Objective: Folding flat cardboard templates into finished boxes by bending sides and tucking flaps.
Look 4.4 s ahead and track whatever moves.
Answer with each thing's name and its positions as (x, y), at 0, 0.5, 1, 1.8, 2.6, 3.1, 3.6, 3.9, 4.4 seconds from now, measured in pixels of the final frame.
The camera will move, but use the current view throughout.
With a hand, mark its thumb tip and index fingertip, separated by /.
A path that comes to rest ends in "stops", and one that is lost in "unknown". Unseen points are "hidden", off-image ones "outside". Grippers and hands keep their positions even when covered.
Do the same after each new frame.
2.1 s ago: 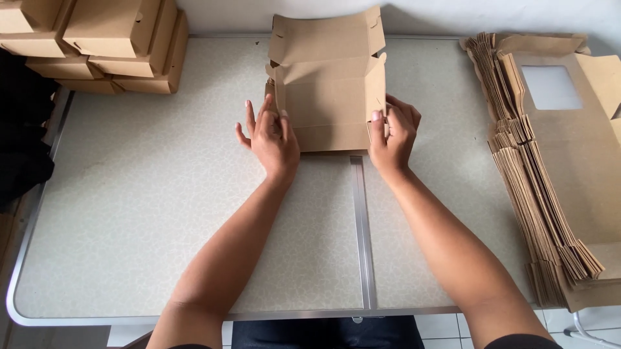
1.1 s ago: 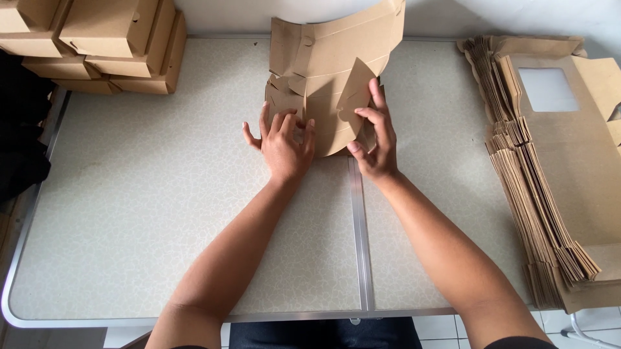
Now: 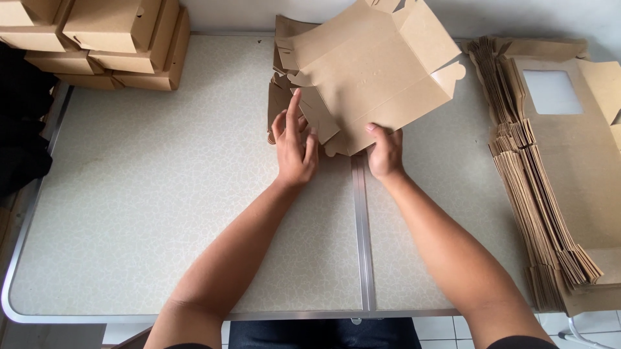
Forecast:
brown cardboard box template: (369, 74) (312, 75) (328, 75) (316, 90) (331, 83) stops
left hand: (311, 131)/(297, 93) (283, 127)/(286, 97) (289, 116)/(294, 102) (328, 129)/(326, 117) (336, 140)/(340, 134) (336, 139)/(342, 134) (333, 135)/(322, 126) (330, 134)/(315, 128) (341, 133)/(344, 120)
right hand: (372, 132)/(369, 128) (391, 109)/(393, 89) (373, 126)/(417, 105) (358, 123)/(358, 119) (357, 124)/(354, 123) (358, 124)/(356, 123) (352, 125)/(345, 125) (348, 131)/(343, 130) (346, 132)/(340, 133)

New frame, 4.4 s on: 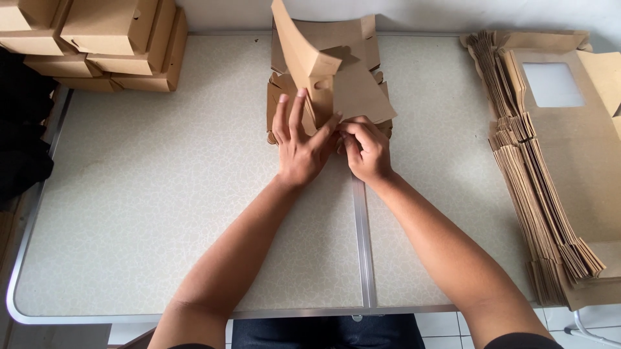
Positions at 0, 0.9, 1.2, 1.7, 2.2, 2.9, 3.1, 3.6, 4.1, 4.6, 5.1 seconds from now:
brown cardboard box template: (332, 81) (322, 81) (324, 84) (327, 84) (325, 86) (329, 85) (334, 79) (329, 77) (347, 83) (325, 83) (334, 86)
left hand: (339, 130)/(341, 116) (315, 119)/(314, 115) (324, 119)/(320, 119) (328, 124)/(323, 126) (322, 121)/(318, 121) (311, 116)/(311, 122) (319, 122)/(320, 122) (294, 115)/(300, 114) (281, 120)/(289, 109) (280, 110)/(256, 86) (318, 134)/(302, 99)
right hand: (344, 128)/(338, 130) (358, 118)/(357, 120) (360, 116)/(360, 122) (341, 124)/(349, 130) (337, 129)/(348, 108) (328, 131)/(329, 113) (334, 127)/(336, 120) (362, 112)/(388, 83) (365, 127)/(402, 94) (371, 110)/(377, 110) (341, 136)/(339, 136)

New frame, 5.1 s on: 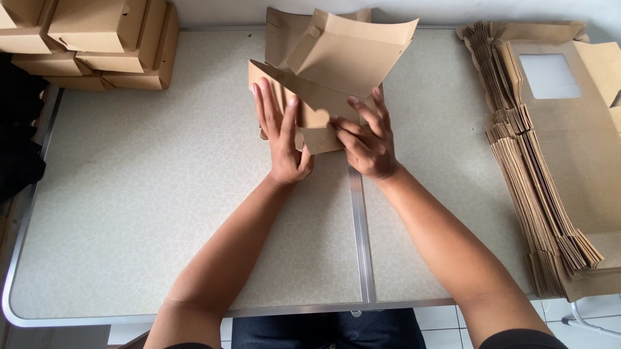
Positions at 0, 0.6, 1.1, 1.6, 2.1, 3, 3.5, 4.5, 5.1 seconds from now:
brown cardboard box template: (328, 81) (331, 79) (332, 78) (334, 77) (341, 76) (351, 78) stops
left hand: (313, 130)/(295, 94) (302, 135)/(286, 125) (286, 122)/(290, 123) (309, 118)/(302, 125) (312, 118)/(304, 125) (315, 118)/(319, 118) (320, 118)/(318, 117) (318, 120)/(316, 105) (320, 120)/(324, 112)
right hand: (336, 132)/(334, 132) (336, 128)/(330, 127) (338, 117)/(339, 120) (336, 117)/(338, 117) (336, 118)/(337, 119) (333, 120)/(332, 122) stops

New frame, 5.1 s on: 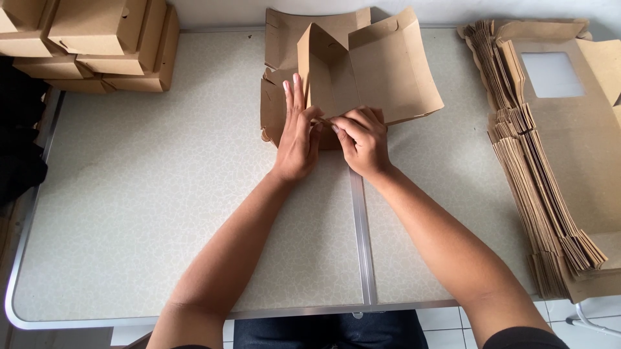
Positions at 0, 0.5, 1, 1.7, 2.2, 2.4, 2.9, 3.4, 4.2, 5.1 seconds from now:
brown cardboard box template: (355, 76) (345, 69) (329, 73) (319, 75) (316, 75) (316, 77) (321, 76) (318, 74) (310, 79) (323, 82)
left hand: (320, 121)/(324, 112) (285, 109)/(284, 108) (292, 111)/(293, 113) (311, 115)/(309, 119) (312, 117)/(311, 117) (313, 117)/(314, 113) (312, 116)/(312, 121) (314, 117)/(312, 125) (321, 124)/(316, 127) (331, 130)/(312, 91)
right hand: (334, 123)/(330, 121) (349, 129)/(354, 121) (333, 123)/(339, 109) (327, 129)/(330, 120) (323, 130)/(336, 129) (327, 128)/(341, 131) (329, 123)/(338, 119) (327, 127)/(333, 125) (331, 125)/(341, 121) (356, 108)/(367, 93)

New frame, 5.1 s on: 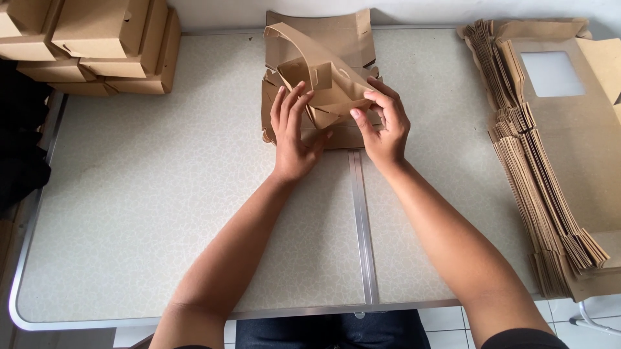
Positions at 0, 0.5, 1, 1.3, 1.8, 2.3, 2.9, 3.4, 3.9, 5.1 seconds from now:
left hand: (331, 131)/(312, 92) (318, 131)/(319, 110) (328, 123)/(333, 116) (320, 128)/(320, 106) (312, 118)/(310, 121) (327, 123)/(322, 128) (330, 126)/(327, 133) (331, 127)/(330, 134) (334, 129)/(333, 134) (321, 122)/(323, 130)
right hand: (355, 108)/(366, 94) (347, 117)/(366, 90) (363, 109)/(371, 99) (363, 106)/(363, 106) (337, 124)/(339, 118) (341, 121)/(339, 123) (336, 125)/(336, 125) (335, 125)/(335, 125) (335, 126)/(337, 128) (333, 127)/(332, 123)

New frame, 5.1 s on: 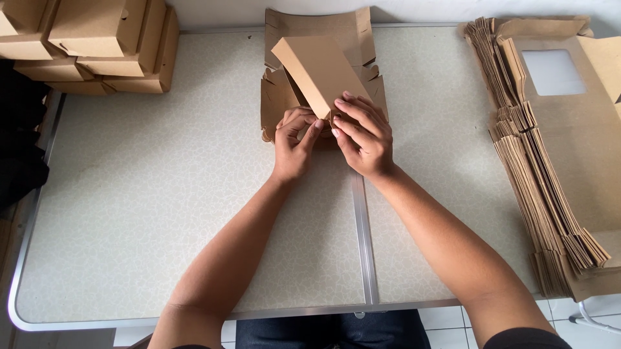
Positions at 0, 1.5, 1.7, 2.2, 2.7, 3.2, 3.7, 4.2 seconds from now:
brown cardboard box template: (322, 81) (326, 81) (325, 81) (326, 81) (325, 81) (325, 84) (318, 90) (316, 94)
left hand: (321, 121)/(322, 129) (328, 127)/(334, 123) (327, 126)/(334, 123) (328, 127)/(335, 123) (328, 127)/(334, 125) (332, 128)/(336, 128) (345, 129)/(340, 136) (350, 131)/(341, 134)
right hand: (333, 126)/(332, 122) (341, 126)/(344, 124) (342, 124)/(345, 124) (341, 122)/(344, 124) (341, 123)/(343, 125) (338, 129)/(340, 130) (353, 136)/(357, 134) (360, 135)/(363, 133)

